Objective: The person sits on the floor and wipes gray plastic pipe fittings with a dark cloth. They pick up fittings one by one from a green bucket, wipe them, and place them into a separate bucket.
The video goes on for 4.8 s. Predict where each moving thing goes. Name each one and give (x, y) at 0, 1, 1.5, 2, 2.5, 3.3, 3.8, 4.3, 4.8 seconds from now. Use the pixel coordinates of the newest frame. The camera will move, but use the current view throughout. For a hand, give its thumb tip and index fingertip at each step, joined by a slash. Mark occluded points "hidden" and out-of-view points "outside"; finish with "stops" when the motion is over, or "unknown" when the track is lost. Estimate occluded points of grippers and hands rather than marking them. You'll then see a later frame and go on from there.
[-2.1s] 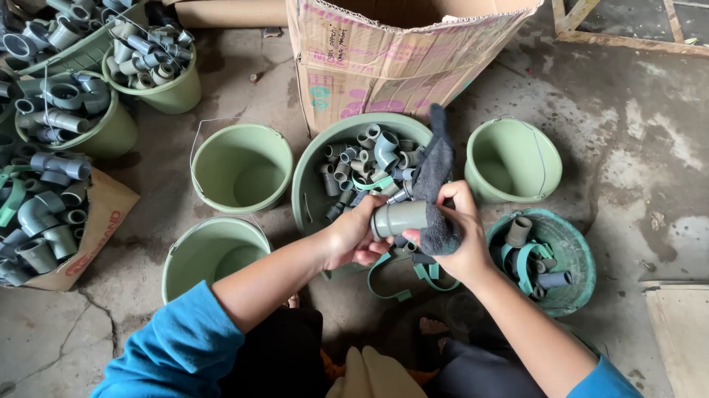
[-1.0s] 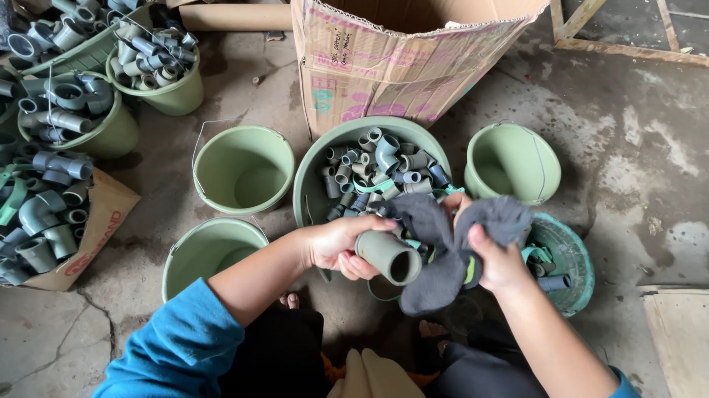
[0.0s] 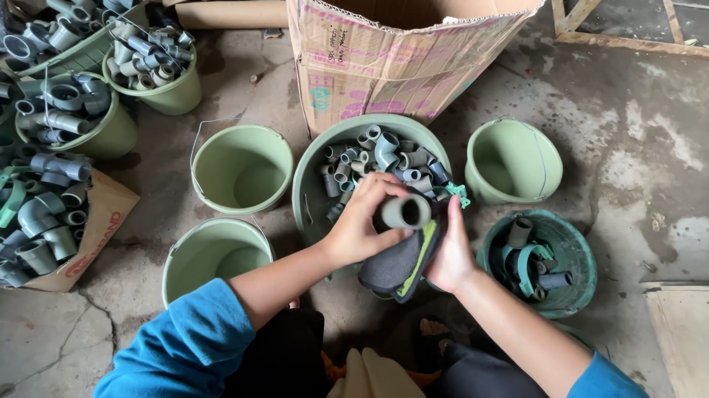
dark gray cloth: (405, 261) (432, 254) (440, 228) (391, 262) (407, 278) (427, 224) (423, 245) (434, 233) (415, 221)
gray straight pipe coupling: (404, 212) (413, 238) (408, 224) (401, 228) (394, 233) (370, 238) (394, 212) (415, 226) (385, 226)
left hand: (412, 234)/(407, 196) (423, 260)/(412, 229) (418, 227)/(394, 215) (383, 232)/(383, 257) (401, 245)/(385, 219) (376, 215)/(355, 246) (381, 197)/(367, 195) (424, 240)/(410, 217) (380, 183)/(393, 238)
right hand: (454, 187)/(400, 197) (419, 208)/(419, 213) (417, 209)/(431, 198) (387, 266)/(381, 259) (409, 216)/(390, 220) (417, 221)/(425, 187) (409, 226)/(412, 216) (425, 205)/(425, 207) (389, 245)/(411, 229)

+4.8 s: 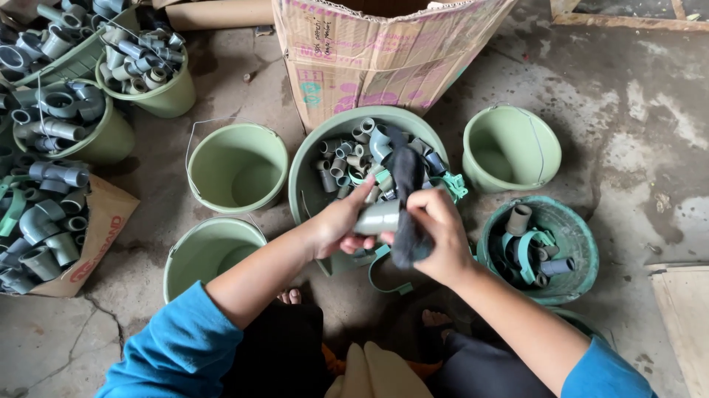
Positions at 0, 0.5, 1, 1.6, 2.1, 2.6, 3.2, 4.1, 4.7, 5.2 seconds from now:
dark gray cloth: (408, 210) (425, 223) (431, 213) (433, 218) (418, 237) (406, 223) (449, 284) (547, 269) (529, 281) (530, 282)
gray straight pipe coupling: (379, 217) (388, 216) (392, 210) (391, 209) (385, 227) (377, 210) (420, 224) (584, 220) (554, 242) (549, 246)
left hand: (372, 174)/(387, 228) (381, 185)/(386, 218) (384, 182)/(385, 213) (385, 180)/(386, 200) (387, 191)/(391, 224) (385, 207)/(385, 200) (406, 241)/(418, 223) (568, 224)/(561, 222) (544, 240)/(530, 245) (525, 242)/(517, 255)
right hand: (383, 235)/(404, 218) (394, 237)/(417, 217) (403, 213)/(414, 206) (397, 218)/(422, 204) (376, 283)/(405, 210) (385, 218)/(393, 199) (413, 273)/(417, 222) (541, 245)/(560, 233) (536, 252)/(537, 259) (534, 251)/(546, 252)

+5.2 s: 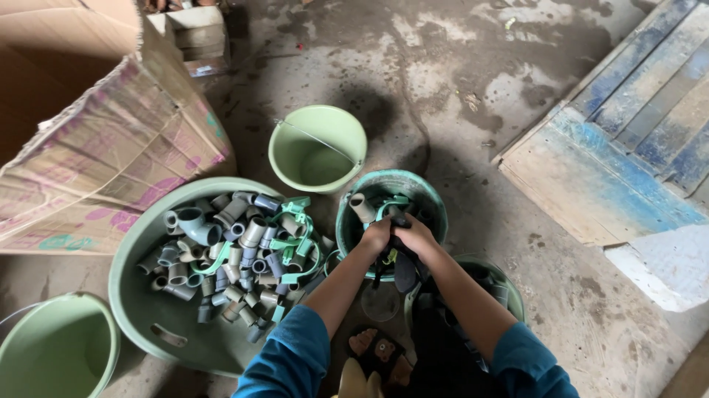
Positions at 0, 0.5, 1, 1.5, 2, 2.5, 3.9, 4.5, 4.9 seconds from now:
dark gray cloth: (402, 254) (312, 278) (222, 336) (234, 335) (255, 309) (257, 302) (211, 287) (215, 309) (243, 366)
blue-gray elbow pipe fitting: (199, 227) (199, 227) (199, 227) (199, 227) (199, 227) (207, 218) (176, 346) (187, 329) (196, 381)
left hand: (388, 214)/(394, 226) (282, 235)/(300, 246) (184, 316)/(209, 310) (202, 291)/(226, 299) (224, 240)/(193, 214) (226, 238)/(206, 219) (214, 371)/(143, 315) (146, 317)/(182, 304) outside/(172, 358)
right hand: (385, 230)/(401, 216) (270, 264)/(280, 238) (181, 349)/(190, 316) (193, 338)/(200, 317) (217, 308)/(232, 282) (219, 299)/(236, 278) (158, 315)/(192, 293) (190, 287)/(195, 269) (197, 307)/(195, 323)

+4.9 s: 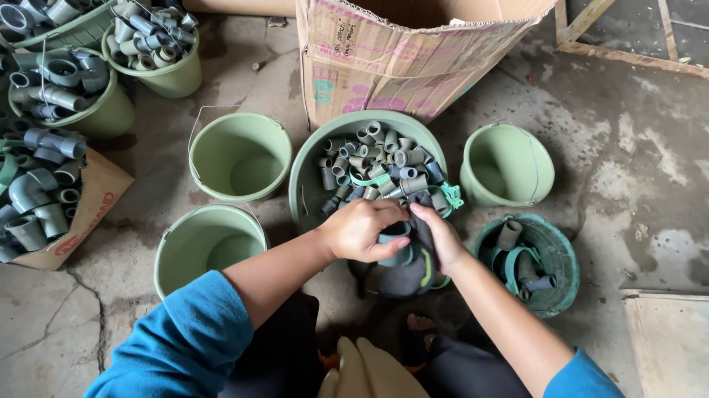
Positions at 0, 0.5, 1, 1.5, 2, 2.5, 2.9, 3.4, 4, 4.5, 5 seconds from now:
dark gray cloth: (408, 263) (419, 257) (402, 219) (415, 269) (418, 237) (431, 225) (423, 221) (419, 231) (408, 233) (406, 245) (426, 205)
blue-gray elbow pipe fitting: (394, 245) (401, 239) (380, 217) (401, 243) (402, 177) (423, 193) (415, 181) (414, 188) (411, 192) (395, 197) (396, 184)
left hand: (407, 239)/(409, 219) (402, 210)/(396, 219) (369, 201)/(371, 219) (396, 211)/(405, 211) (369, 167)/(377, 167) (418, 227)/(404, 192) (410, 212)/(396, 187) (412, 219)/(396, 198) (409, 214)/(398, 204) (412, 232)/(370, 152) (389, 213)/(376, 173)
right hand: (415, 200)/(396, 209) (401, 199)/(402, 212) (373, 243)/(391, 202) (401, 210)/(397, 217) (439, 188)/(417, 201) (458, 177)/(449, 185) (454, 178)/(431, 187) (446, 186)/(435, 190) (441, 183)/(411, 187) (434, 186)/(412, 195) (407, 189)/(425, 162)

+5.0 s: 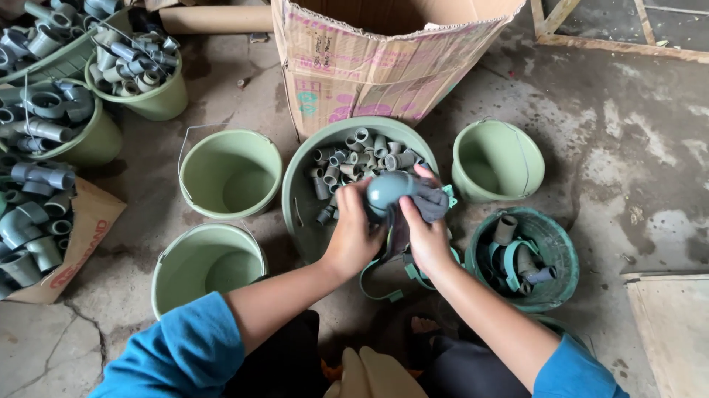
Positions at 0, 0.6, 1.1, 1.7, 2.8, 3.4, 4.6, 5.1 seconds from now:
dark gray cloth: (421, 210) (423, 232) (427, 226) (436, 211) (468, 216) (444, 212) (468, 222) (450, 225)
blue-gray elbow pipe fitting: (389, 191) (395, 205) (398, 217) (375, 170) (394, 176) (395, 183) (405, 205) (407, 209)
left hand: (385, 221)/(368, 182) (387, 202)/(377, 194) (395, 232)/(390, 191) (364, 178)/(359, 164) (377, 187)/(375, 173) (387, 201)/(375, 180) (431, 240)/(388, 162) (435, 248)/(388, 173)
right hand: (400, 196)/(416, 167) (439, 186)/(423, 193) (421, 186)/(423, 189) (457, 187)/(450, 181) (444, 211)/(471, 202) (416, 204)/(427, 182) (442, 217)/(456, 204) (431, 220)/(440, 203)

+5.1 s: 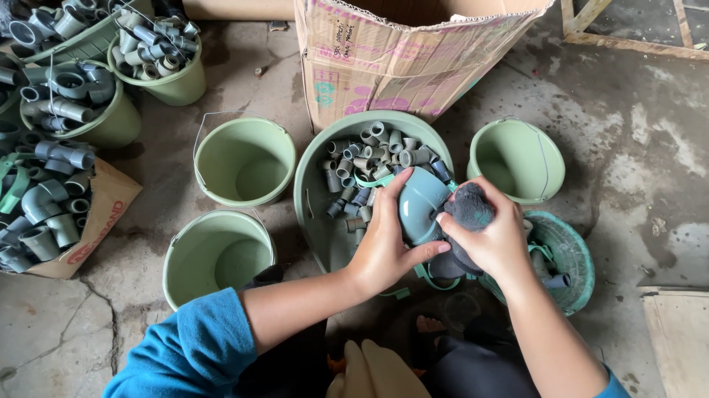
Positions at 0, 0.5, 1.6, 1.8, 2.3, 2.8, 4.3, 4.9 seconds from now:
dark gray cloth: (465, 223) (474, 237) (456, 226) (448, 227) (473, 234) (488, 239) (492, 207) (449, 243)
left hand: (448, 246)/(404, 166) (449, 251)/(412, 170) (431, 239)/(399, 168) (431, 240)/(402, 169) (419, 241)/(420, 180) (409, 237)/(419, 175) (426, 235)/(410, 171) (423, 246)/(414, 178)
right hand: (445, 218)/(456, 200) (448, 238)/(441, 222) (451, 218)/(452, 205) (454, 219)/(457, 207) (461, 228)/(464, 216) (455, 227)/(475, 218) (457, 192)/(485, 194) (416, 221)/(436, 218)

